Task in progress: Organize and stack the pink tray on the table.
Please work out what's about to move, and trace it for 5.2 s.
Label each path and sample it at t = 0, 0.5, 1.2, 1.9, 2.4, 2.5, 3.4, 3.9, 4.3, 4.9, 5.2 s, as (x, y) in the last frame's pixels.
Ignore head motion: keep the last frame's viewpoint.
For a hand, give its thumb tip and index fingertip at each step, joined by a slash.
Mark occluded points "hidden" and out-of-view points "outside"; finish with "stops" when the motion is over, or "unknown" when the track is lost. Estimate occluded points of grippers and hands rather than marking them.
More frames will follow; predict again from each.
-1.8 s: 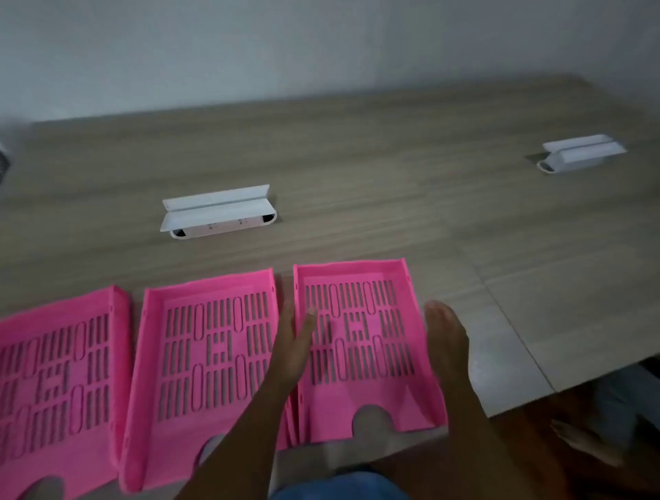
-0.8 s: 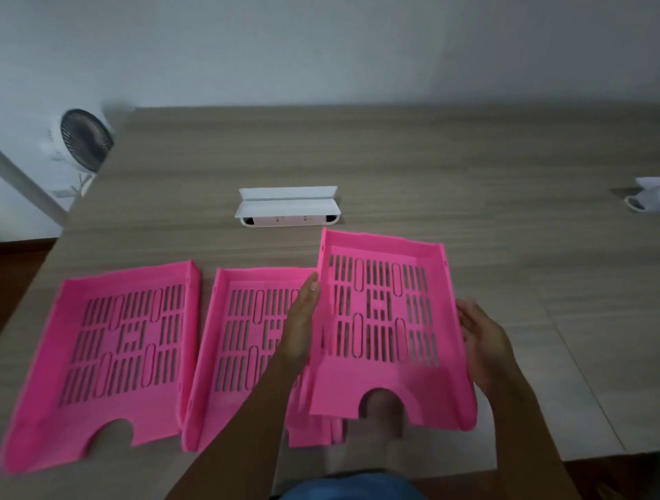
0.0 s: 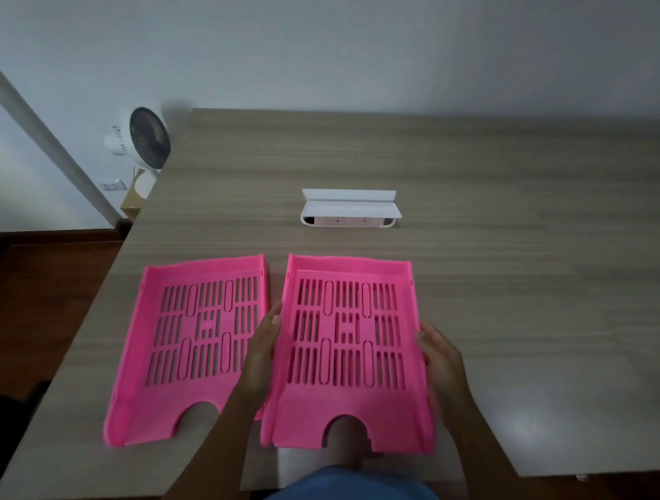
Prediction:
pink plastic letter tray: (346, 343) (355, 338) (347, 334) (343, 329) (354, 321) (357, 318) (358, 317) (337, 322) stops
pink plastic letter tray: (200, 338) (200, 338) (200, 338) (200, 338) (200, 338) (200, 338) (200, 338) (200, 338) (206, 338) (230, 281) (350, 295)
left hand: (276, 311)/(281, 302) (299, 309)/(291, 292) (286, 309)/(282, 291) (290, 306)/(281, 289) (291, 309)/(306, 307) (293, 303)/(313, 310) (313, 304)/(306, 288) (209, 312)/(195, 291) (142, 349)/(134, 345) (141, 278)/(144, 287) (284, 292)/(274, 293)
right hand: (418, 339)/(410, 324) (422, 334)/(417, 318) (410, 327)/(404, 309) (403, 330)/(407, 305) (421, 327)/(407, 325) (424, 321)/(409, 322) (423, 321)/(417, 314) (276, 310)/(279, 289) (233, 340)/(265, 317) (290, 282)/(283, 273) (425, 300)/(424, 304)

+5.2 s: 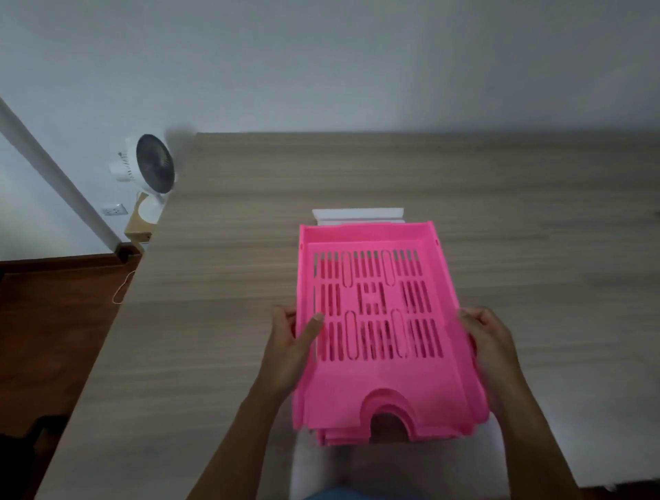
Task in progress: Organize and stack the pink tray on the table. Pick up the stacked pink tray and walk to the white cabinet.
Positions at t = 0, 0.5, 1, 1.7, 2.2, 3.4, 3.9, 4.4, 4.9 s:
pink plastic letter tray: (375, 315) (393, 330) (385, 334) (380, 337) (291, 425) hidden hidden hidden hidden
left hand: (315, 317)/(305, 318) (340, 327)/(333, 330) (334, 333)/(325, 333) (343, 347)/(339, 337) outside/(251, 482) unknown
right hand: (454, 318)/(455, 322) (473, 333)/(473, 336) (467, 335)/(463, 336) (443, 330)/(425, 329) (347, 389)/(330, 383) unknown

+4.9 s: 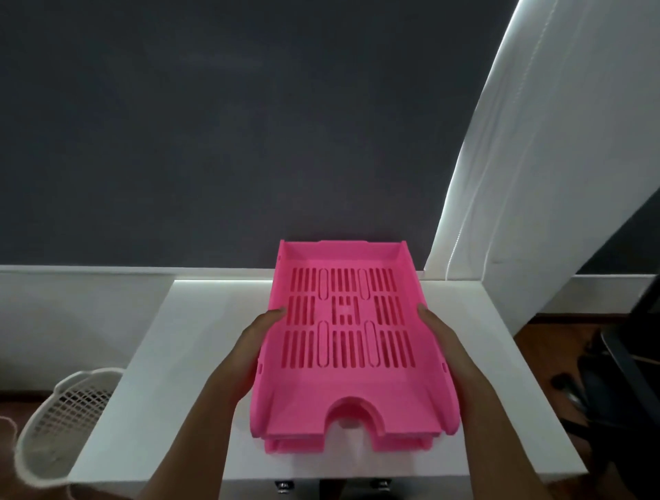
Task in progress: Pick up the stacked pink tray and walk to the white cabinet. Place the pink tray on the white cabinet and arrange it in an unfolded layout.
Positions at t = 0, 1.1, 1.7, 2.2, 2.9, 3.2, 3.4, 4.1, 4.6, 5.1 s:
pink plastic letter tray: hidden (356, 335) (356, 335) (356, 335) (237, 325) (182, 345) (194, 352) (203, 342) (222, 342) (221, 343)
pink plastic letter tray: (299, 446) (299, 446) (299, 446) (299, 446) (299, 446) (299, 446) (299, 446) (299, 446) (347, 342) (345, 345)
pink plastic letter tray: (346, 328) (497, 352) (481, 352) (481, 352) (481, 352) (481, 352) (481, 352) (481, 352) (472, 348) (471, 348)
left hand: (285, 311)/(305, 317) (485, 317)/(446, 307) (481, 311)/(453, 290) (368, 287)/(361, 272) (158, 290)/(181, 292) (104, 316)/(126, 319) (129, 339)/(140, 330) (293, 331)/(266, 306) (287, 333)/(276, 306) (288, 330)/(277, 306)
right hand: (417, 307)/(393, 316) (595, 338)/(579, 316) (564, 324)/(560, 307) (452, 309)/(446, 292) (289, 296)/(306, 284) (236, 318)/(257, 302) (234, 321)/(262, 304) (395, 327)/(428, 309) (410, 350)/(419, 321) (407, 344)/(417, 322)

